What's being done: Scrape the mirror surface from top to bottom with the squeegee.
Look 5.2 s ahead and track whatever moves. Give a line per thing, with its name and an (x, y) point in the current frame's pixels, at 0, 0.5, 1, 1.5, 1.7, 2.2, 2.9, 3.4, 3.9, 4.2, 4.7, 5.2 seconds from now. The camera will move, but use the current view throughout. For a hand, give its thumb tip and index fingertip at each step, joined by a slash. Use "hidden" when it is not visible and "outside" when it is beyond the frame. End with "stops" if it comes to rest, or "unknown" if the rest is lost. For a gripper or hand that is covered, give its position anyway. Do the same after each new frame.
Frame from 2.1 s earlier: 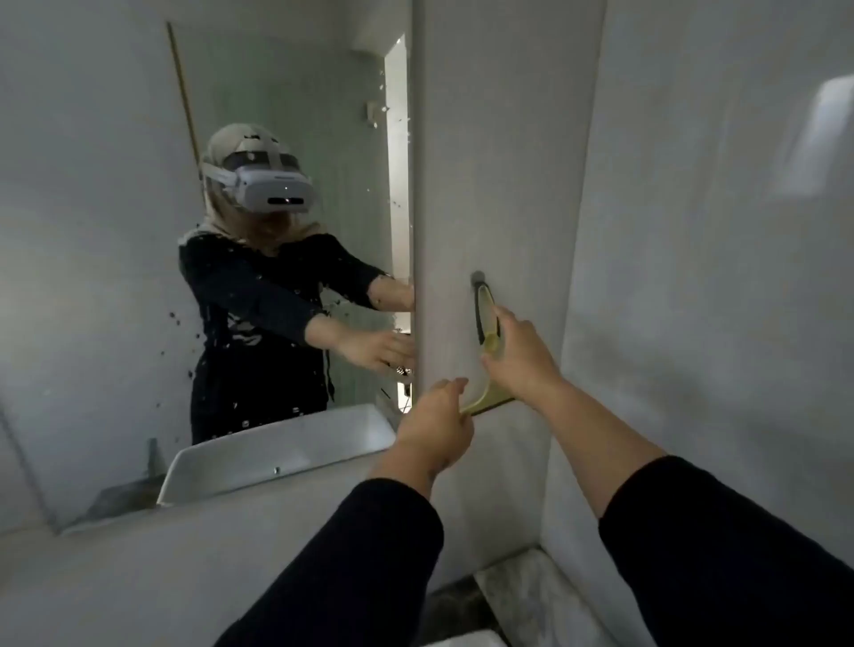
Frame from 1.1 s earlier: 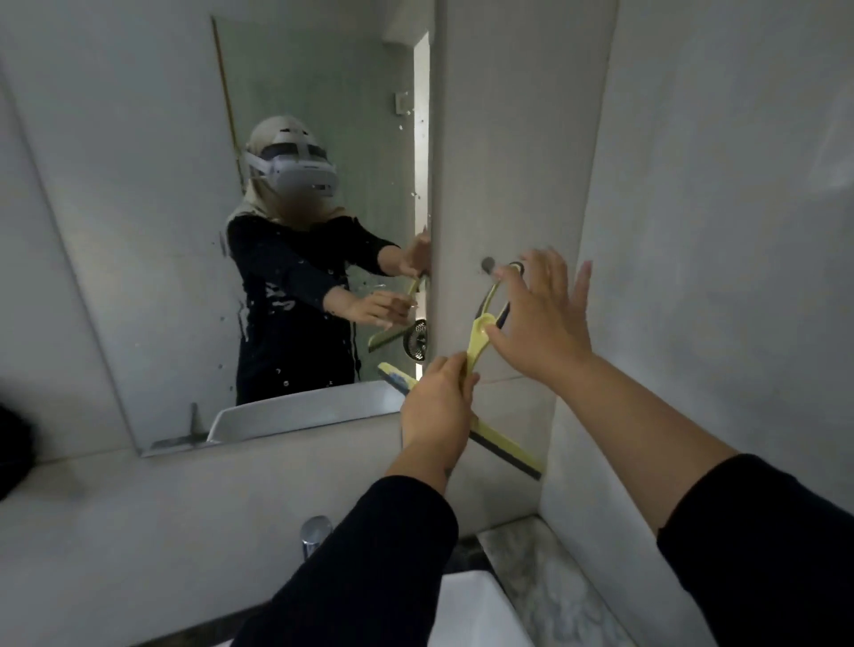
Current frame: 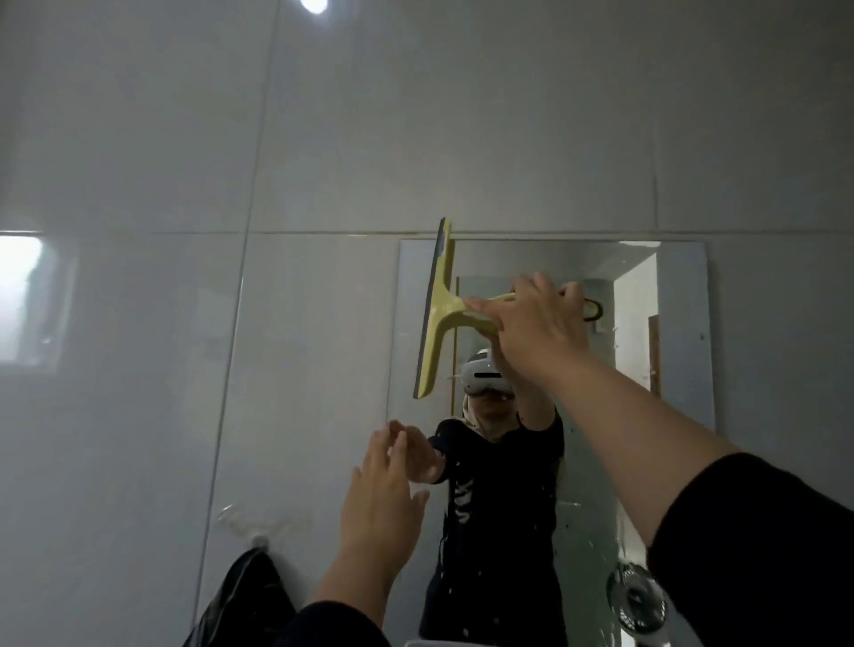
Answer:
yellow squeegee: (464, 313) (442, 295) (574, 289) (666, 311) (677, 337) (527, 356) (487, 346) (651, 371) (627, 431) (533, 442) (471, 457) (594, 452)
left hand: (428, 480)/(399, 421) (442, 475)/(399, 407) (443, 479)/(399, 407) (446, 481)/(400, 408) (448, 480)/(399, 408) (446, 482)/(401, 408) (439, 483)/(399, 408) (444, 485)/(401, 410) (452, 487)/(407, 412) (421, 465)/(389, 409) (409, 474)/(384, 418) (436, 500)/(396, 427)
right hand: (499, 309)/(463, 284) (481, 288)/(444, 265) (630, 297)/(585, 270) (713, 332)/(679, 299) (702, 365)/(683, 327) (549, 389)/(533, 337) (525, 350)/(482, 323) (684, 394)/(646, 360) (618, 467)/(623, 422) (524, 478)/(532, 430) (505, 484)/(457, 449) (627, 473)/(585, 444)

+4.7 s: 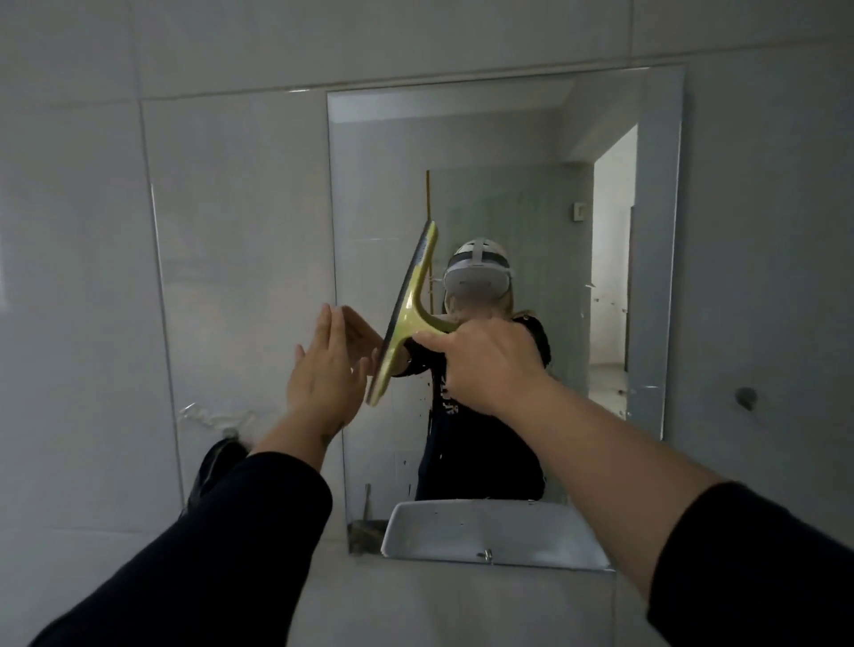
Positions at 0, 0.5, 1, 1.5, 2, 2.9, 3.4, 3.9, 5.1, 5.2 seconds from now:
yellow squeegee: (422, 328) (550, 312) (612, 353) (494, 398) (404, 444) (603, 458) (524, 503) (382, 531) (583, 546) (586, 552)
left hand: (364, 354)/(333, 302) (395, 376)/(348, 310) (397, 374)/(349, 313) (380, 351)/(350, 311) (379, 382)/(357, 324) (384, 428)/(374, 346) (383, 421)/(373, 345) (380, 422)/(374, 347) (462, 499)/(463, 430) (463, 501)/(462, 430)
right hand: (457, 349)/(407, 322) (578, 326)/(538, 304) (614, 389)/(598, 347) (489, 430)/(492, 387) (432, 499)/(399, 436) (614, 480)/(596, 443) (522, 525)/(518, 488) (398, 548)/(384, 499) (609, 563)/(573, 515) (607, 572)/(577, 523)

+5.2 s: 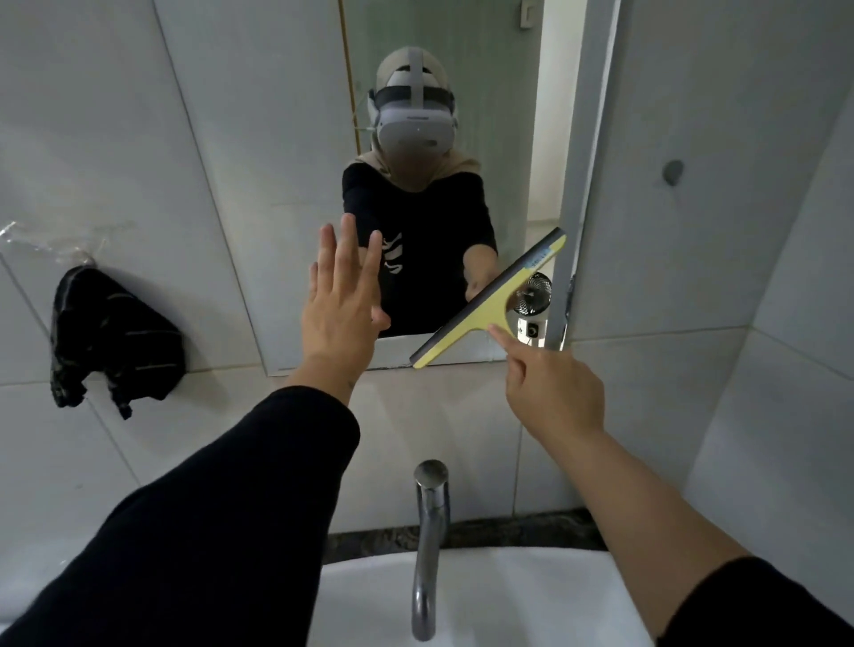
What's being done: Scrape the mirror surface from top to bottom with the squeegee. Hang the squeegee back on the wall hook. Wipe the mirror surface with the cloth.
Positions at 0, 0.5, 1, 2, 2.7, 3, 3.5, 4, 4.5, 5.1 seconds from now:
yellow squeegee: (495, 323) (508, 357) (528, 413) (710, 296) (675, 269) (674, 279) (678, 284) (678, 284) hidden hidden
black striped cloth: (113, 337) (113, 337) (113, 337) (113, 337) (113, 337) (113, 337) (113, 337) (113, 337) (147, 340) (183, 194)
left hand: (381, 312)/(371, 233) (382, 312)/(371, 232) (383, 313)/(374, 231) (618, 379)/(670, 306) (638, 361)/(661, 280) (635, 345)/(644, 310) (397, 373)/(395, 353) (101, 347)/(59, 309) (81, 318)/(62, 281) (33, 81)/(56, 48)
right hand: (518, 351)/(493, 313) (513, 389)/(499, 350) (532, 425)/(515, 397) (753, 204)/(791, 183) (648, 224)/(678, 179) (666, 232)/(694, 186) (473, 336)/(458, 319) (173, 335)/(152, 319) (111, 302)/(99, 278) (93, 87)/(81, 24)

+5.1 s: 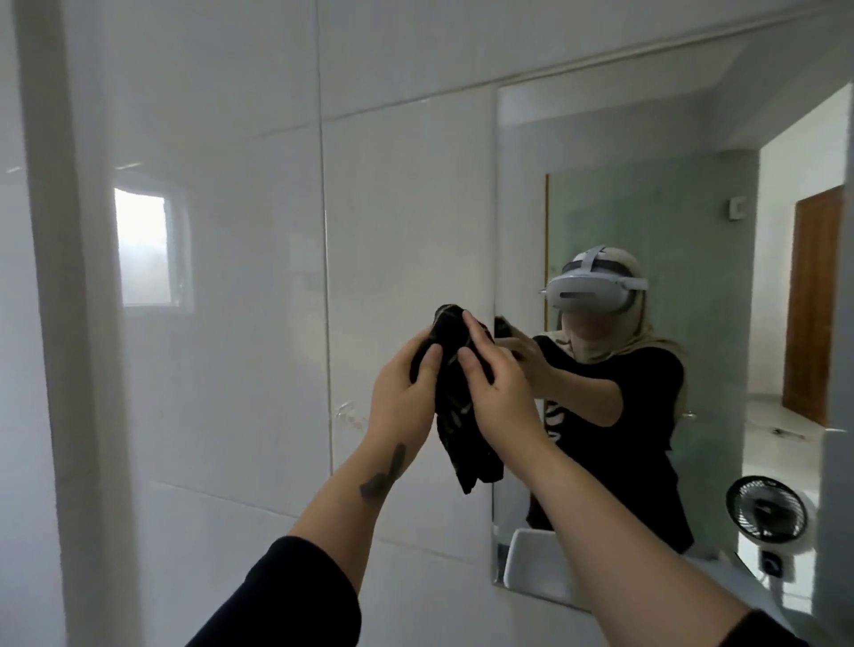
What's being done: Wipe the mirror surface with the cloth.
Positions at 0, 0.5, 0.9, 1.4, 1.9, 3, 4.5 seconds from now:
black striped cloth: (460, 394) (578, 157) (554, 155) (819, 99) outside (540, 251) outside
left hand: (433, 347)/(447, 323) (557, 314)/(509, 253) (563, 353)/(515, 265) (583, 365)/(518, 263) (586, 365)/(519, 264) (528, 373)/(463, 310) (527, 397)/(489, 321)
right hand: (461, 347)/(462, 307) (551, 142)/(550, 83) (494, 165)/(486, 118) (732, 90)/(765, 26) outside (482, 264)/(472, 221) (835, 410)/outside

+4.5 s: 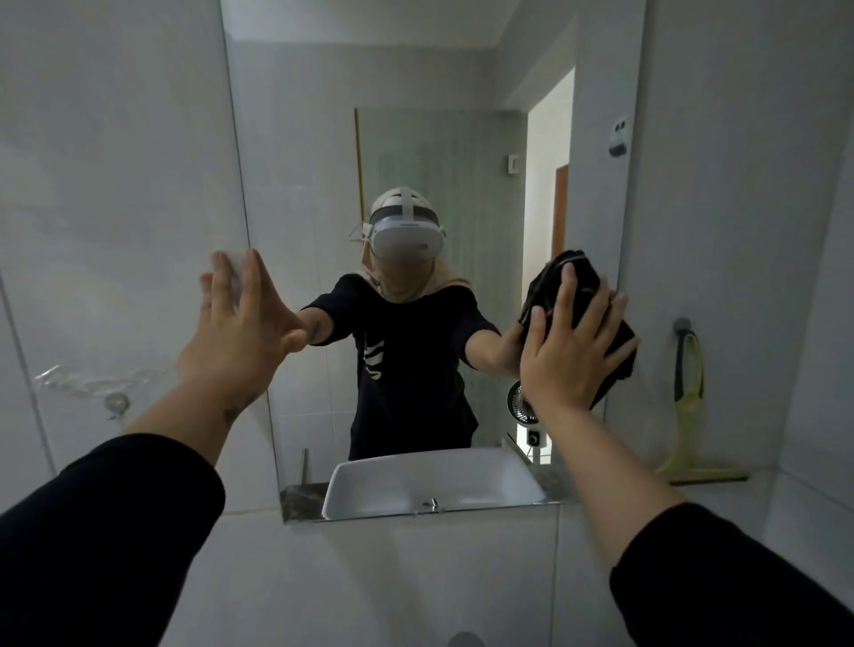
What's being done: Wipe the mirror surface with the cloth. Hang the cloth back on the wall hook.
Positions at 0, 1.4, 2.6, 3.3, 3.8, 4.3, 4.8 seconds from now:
black striped cloth: (578, 330) (461, 391) (362, 436) (422, 501) (566, 499) (518, 612) (215, 564)
left hand: (300, 330)/(243, 245) (300, 442)/(253, 368) (280, 467)/(247, 408) (311, 542)/(298, 473) (397, 551)/(399, 477) (467, 528)/(462, 496) (158, 509)/(177, 502)
right hand: (538, 309)/(569, 271) (408, 403)/(403, 349) (316, 460)/(297, 408) (413, 515)/(356, 490) (565, 519)/(524, 477) (503, 596)/(484, 508) (234, 495)/(221, 480)

